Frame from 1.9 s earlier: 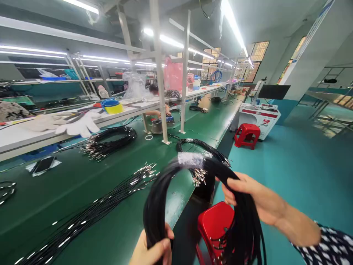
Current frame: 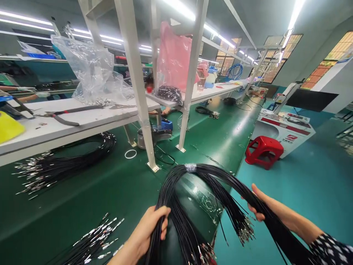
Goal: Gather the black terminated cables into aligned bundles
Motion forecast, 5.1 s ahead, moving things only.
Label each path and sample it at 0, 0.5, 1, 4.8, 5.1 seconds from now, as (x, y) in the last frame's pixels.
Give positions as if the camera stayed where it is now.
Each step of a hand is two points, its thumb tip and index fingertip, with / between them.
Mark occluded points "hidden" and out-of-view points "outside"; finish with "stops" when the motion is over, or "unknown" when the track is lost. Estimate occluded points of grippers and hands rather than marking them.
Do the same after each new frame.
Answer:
left hand: (171, 210)/(167, 218) outside/(137, 262) unknown
right hand: (249, 187)/(244, 200) (195, 201)/(193, 194) outside outside outside

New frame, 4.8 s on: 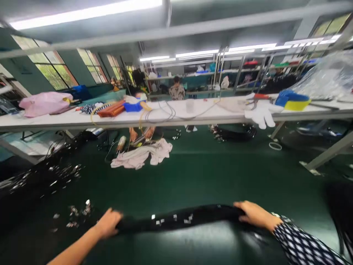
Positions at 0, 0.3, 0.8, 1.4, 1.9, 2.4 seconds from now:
long loose black cable bundle: (179, 219) (189, 213) (188, 207) (180, 214) (158, 216) (156, 215)
left hand: (113, 232)/(123, 218) (140, 233)/(146, 212) (143, 229)/(144, 225) (130, 242)/(131, 242) (113, 227)/(111, 230) (88, 225)/(95, 225)
right hand: (247, 220)/(234, 207) (246, 224)/(242, 204) (234, 205)/(228, 193) (167, 237)/(166, 236) (138, 217)/(138, 214) (107, 250)/(105, 261)

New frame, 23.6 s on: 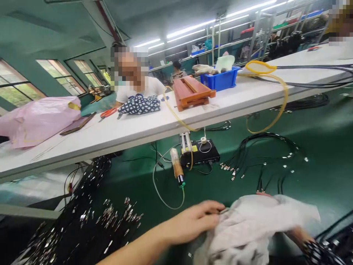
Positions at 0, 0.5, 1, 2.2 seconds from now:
white cloth rag: (251, 228) hidden hidden (221, 216)
tape-wrapped cylindrical tool with hose: (177, 166) (178, 166) (145, 178) (154, 181)
left hand: (210, 215)/(212, 205) (183, 171)/(179, 172) (143, 192)/(139, 188) (156, 166)/(158, 163)

